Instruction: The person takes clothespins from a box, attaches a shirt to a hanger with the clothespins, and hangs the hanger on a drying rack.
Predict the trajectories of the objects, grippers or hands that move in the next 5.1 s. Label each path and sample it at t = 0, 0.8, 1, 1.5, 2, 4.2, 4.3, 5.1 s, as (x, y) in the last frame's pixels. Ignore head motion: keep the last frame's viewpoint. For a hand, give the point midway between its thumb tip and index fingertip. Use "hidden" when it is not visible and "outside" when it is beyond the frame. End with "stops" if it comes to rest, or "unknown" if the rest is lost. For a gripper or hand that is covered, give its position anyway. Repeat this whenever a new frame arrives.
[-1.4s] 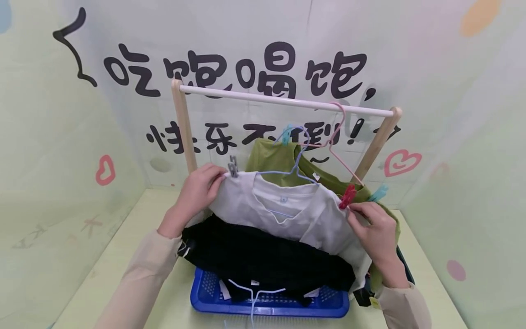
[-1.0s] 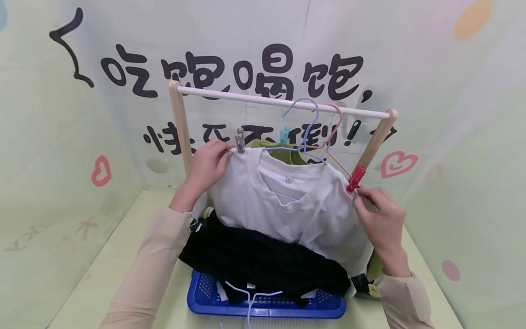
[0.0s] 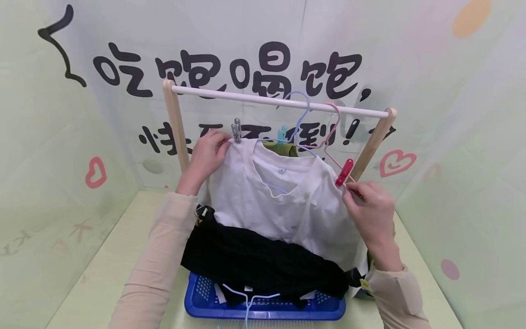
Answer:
left hand: (223, 141) (226, 144) (228, 144) (222, 150) (209, 197) (199, 255) (198, 253) (200, 246)
right hand: (339, 188) (336, 191) (338, 191) (375, 202) (393, 227) unknown

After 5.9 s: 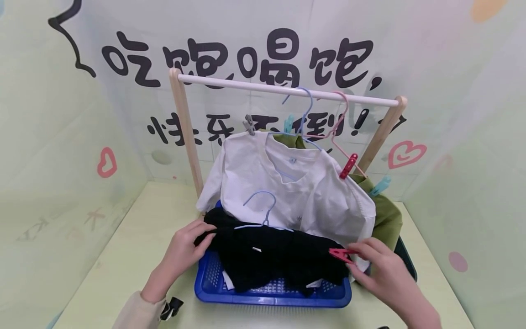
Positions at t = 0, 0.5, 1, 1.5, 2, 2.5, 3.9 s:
black shirt on a blue hanger: (273, 256) (269, 257) (260, 264) (258, 267) (253, 272) (274, 244) (259, 263)
red clothespin: (341, 254) (284, 241) (231, 230) (219, 231) hidden hidden (211, 229)
left hand: (208, 232) (206, 234) (206, 235) (206, 236) (203, 236) (196, 236) (202, 234)
right hand: (341, 256) (282, 242) (230, 230) (222, 230) (204, 232) (194, 235) (228, 239)

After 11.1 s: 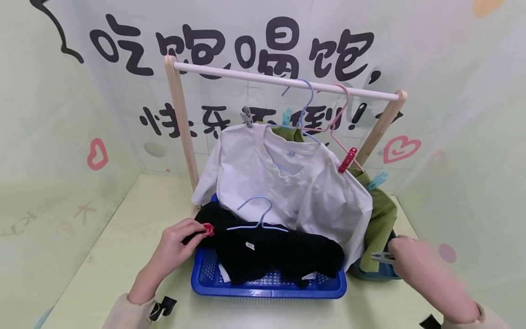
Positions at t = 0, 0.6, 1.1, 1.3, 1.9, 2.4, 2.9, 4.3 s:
black shirt on a blue hanger: (269, 251) (269, 253) (269, 253) (269, 253) (268, 254) (269, 251) (272, 221) (269, 195)
red clothespin: (208, 229) (208, 231) (208, 233) (207, 234) (199, 233) (200, 214) (216, 154) (212, 112)
gray clothespin: (383, 259) (316, 235) (301, 235) (300, 237) (305, 232) (312, 222) (335, 180) (318, 138)
left hand: (199, 234) (198, 235) (198, 235) (200, 234) (192, 235) (194, 218) (207, 162) (203, 122)
right hand: (391, 257) (324, 235) (304, 231) (299, 235) (312, 240) (319, 235) (344, 203) (331, 161)

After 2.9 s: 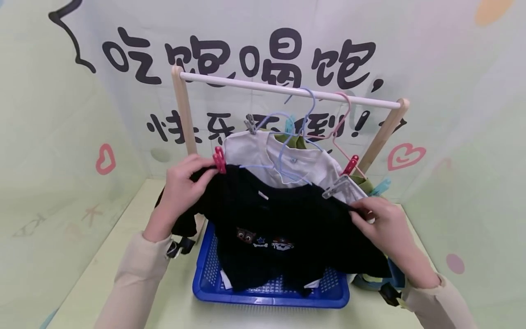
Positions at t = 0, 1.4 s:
black shirt on a blue hanger: (273, 227) (271, 201)
red clothespin: (219, 160) (216, 120)
gray clothespin: (335, 187) (319, 145)
left hand: (211, 168) (207, 129)
right hand: (344, 210) (332, 168)

